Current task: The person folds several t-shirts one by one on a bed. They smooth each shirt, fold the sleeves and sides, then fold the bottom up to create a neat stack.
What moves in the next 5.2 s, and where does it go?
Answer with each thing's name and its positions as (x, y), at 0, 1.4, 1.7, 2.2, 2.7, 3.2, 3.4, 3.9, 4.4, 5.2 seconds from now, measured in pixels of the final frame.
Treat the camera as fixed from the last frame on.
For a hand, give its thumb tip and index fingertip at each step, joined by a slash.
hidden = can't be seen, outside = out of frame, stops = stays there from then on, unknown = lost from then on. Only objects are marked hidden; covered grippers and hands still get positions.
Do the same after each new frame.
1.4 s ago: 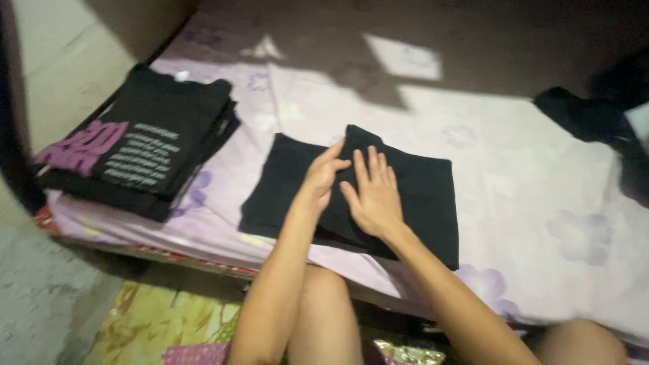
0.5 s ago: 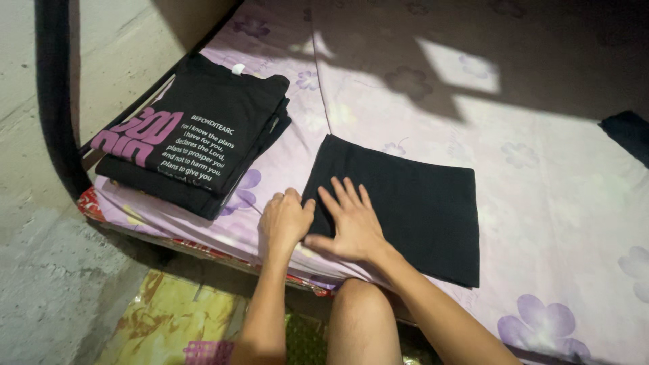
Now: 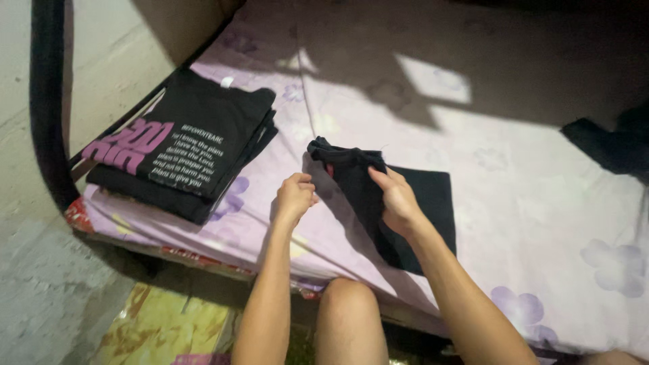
black TROPA Basketball t-shirt: (383, 203) hidden hidden outside (143, 112) (244, 162) stops
left hand: (308, 189)/(311, 178) (3, 12)/outside outside (64, 11)/outside (170, 72)/(158, 62) (136, 51)/(129, 49) (73, 23)/(82, 25) (124, 95)/(138, 97) (380, 125)/(383, 129) outside
right hand: (373, 170)/(359, 167) (159, 13)/(149, 23) (117, 26)/(111, 32) (195, 31)/(191, 32) (251, 86)/(249, 90) (261, 75)/(269, 65) (269, 50)/(275, 38) (405, 110)/(405, 101) (639, 195)/(627, 190) outside

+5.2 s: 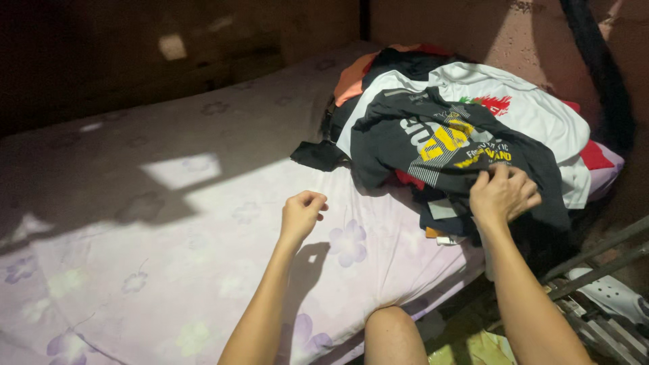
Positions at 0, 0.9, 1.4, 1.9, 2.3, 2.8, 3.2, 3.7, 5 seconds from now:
dark t-shirt with yellow and gray graphic: (456, 152) (314, 281) (275, 322) (236, 317) (229, 329) (262, 309) (251, 316) (254, 308) (158, 359)
left hand: (322, 197)/(325, 201) (242, 260)/(248, 262) (224, 277)/(224, 263) (117, 307)/(95, 305) (165, 274)/(166, 267) (182, 337)/(148, 297) (158, 312)/(155, 298) (146, 294)/(138, 286) outside
right hand: (482, 173)/(494, 169) (367, 252)/(387, 237) (233, 288)/(241, 264) (266, 270)/(267, 250) (240, 300)/(247, 271) (346, 224)/(343, 214) (340, 309)/(340, 281) (347, 265)/(352, 244) (321, 253)/(321, 248)

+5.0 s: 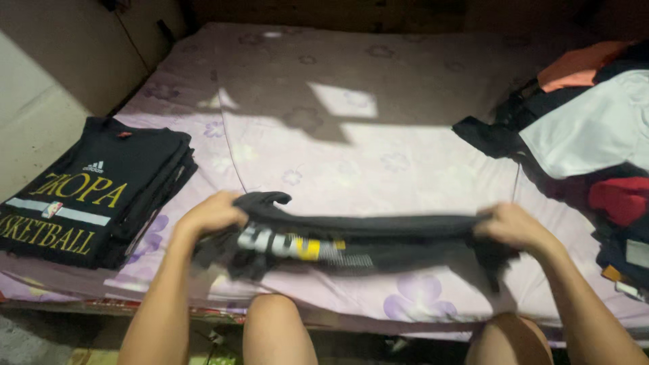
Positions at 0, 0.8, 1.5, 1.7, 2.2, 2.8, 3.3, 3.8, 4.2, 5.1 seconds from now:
dark t-shirt with yellow and gray graphic: (350, 241) (368, 179) (373, 183) (372, 181) (376, 186) (375, 189) (377, 188) (376, 184) (375, 201) (359, 186)
left hand: (241, 222)/(249, 211) (256, 221)/(255, 208) (285, 233)/(281, 210) (278, 229)/(283, 228) (298, 248)/(288, 236) (225, 252)/(219, 253) (255, 245)/(231, 243) (239, 238)/(230, 238) (219, 277)/(216, 278) (228, 192)/(219, 195)
right hand: (479, 233)/(478, 229) (493, 235)/(502, 216) (512, 244)/(522, 238) (524, 241)/(533, 244) (529, 249)/(528, 244) (526, 262)/(535, 261) (511, 260)/(527, 264) (520, 258)/(532, 260) (553, 269)/(560, 271) (285, 178)/(291, 175)

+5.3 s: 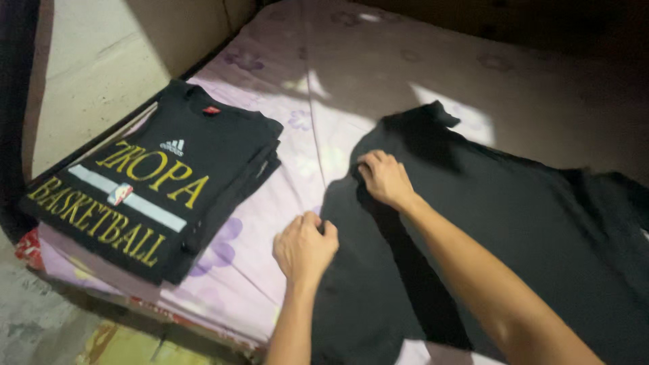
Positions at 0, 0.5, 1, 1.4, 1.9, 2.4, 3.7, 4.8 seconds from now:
dark t-shirt with yellow and gray graphic: (487, 248) (469, 241) (467, 239) (476, 245) (493, 262) (500, 279) (470, 265) (468, 245)
left hand: (326, 223)/(317, 225) (323, 229)/(315, 229) (316, 231)/(312, 223) (316, 230)/(312, 221) (325, 243)/(301, 225) (307, 295)/(285, 294) (439, 200)/(426, 186) (429, 162)/(418, 157)
right hand: (362, 170)/(362, 162) (370, 142)/(365, 138) (349, 144)/(347, 126) (447, 171)/(458, 160) (644, 325)/outside outside (599, 241)/(611, 243) outside

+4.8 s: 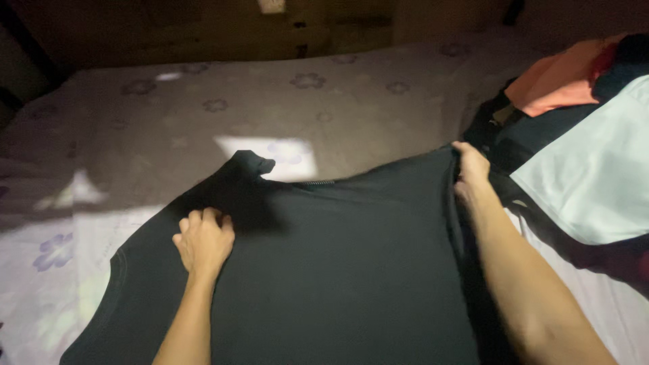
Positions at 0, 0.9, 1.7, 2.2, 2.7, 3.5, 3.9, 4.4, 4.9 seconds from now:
dark t-shirt with yellow and gray graphic: (309, 289) (307, 280) (319, 276) (322, 280) (326, 281) (327, 285) (320, 293) (308, 293) (313, 296)
left hand: (227, 218)/(219, 215) (186, 192)/(174, 190) (352, 166)/(342, 166) (436, 146)/(424, 149) (423, 163)/(416, 151) (425, 112)/(413, 109) (423, 154)/(419, 142) (346, 255)/(342, 239) (273, 314)/(263, 294)
right hand: (458, 142)/(453, 146) (448, 167)/(457, 151) (449, 180)/(464, 149) (445, 196)/(461, 168) (447, 236)/(451, 215) (452, 246)/(452, 235) (476, 247)/(479, 250) (469, 252)/(475, 245) (491, 304)/(500, 296)

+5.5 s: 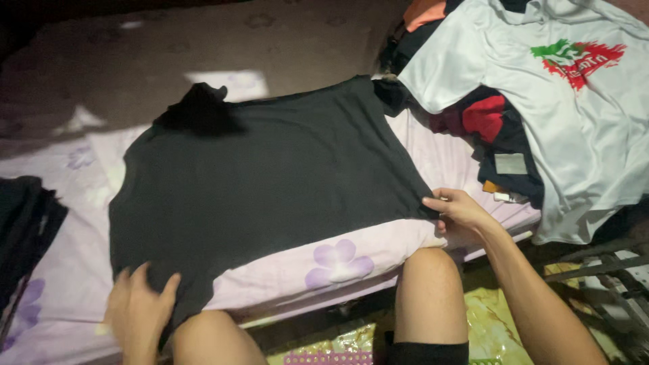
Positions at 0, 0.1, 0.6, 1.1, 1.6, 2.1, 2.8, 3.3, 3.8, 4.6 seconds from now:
dark t-shirt with yellow and gray graphic: (264, 177) (260, 180) (262, 184) (266, 192) (272, 193) (267, 188) (276, 159) (271, 158) (264, 161) (270, 186)
left hand: (174, 275)/(141, 266) (158, 307)/(107, 320) (127, 334)/(119, 340) (119, 354)/(107, 356) (143, 339)/(149, 345) (78, 317)/(89, 311) (110, 163)/(116, 165) (121, 227)/(115, 229) (114, 225)/(109, 233) (93, 279)/(89, 290)
right hand: (425, 197)/(429, 202) (422, 199)/(427, 205) (435, 211)/(441, 206) (449, 208)/(453, 198) (439, 210)/(445, 207) (450, 194)/(448, 198) (416, 144)/(416, 153) (414, 158)/(417, 161) (410, 160)/(413, 166) (435, 175)/(439, 176)

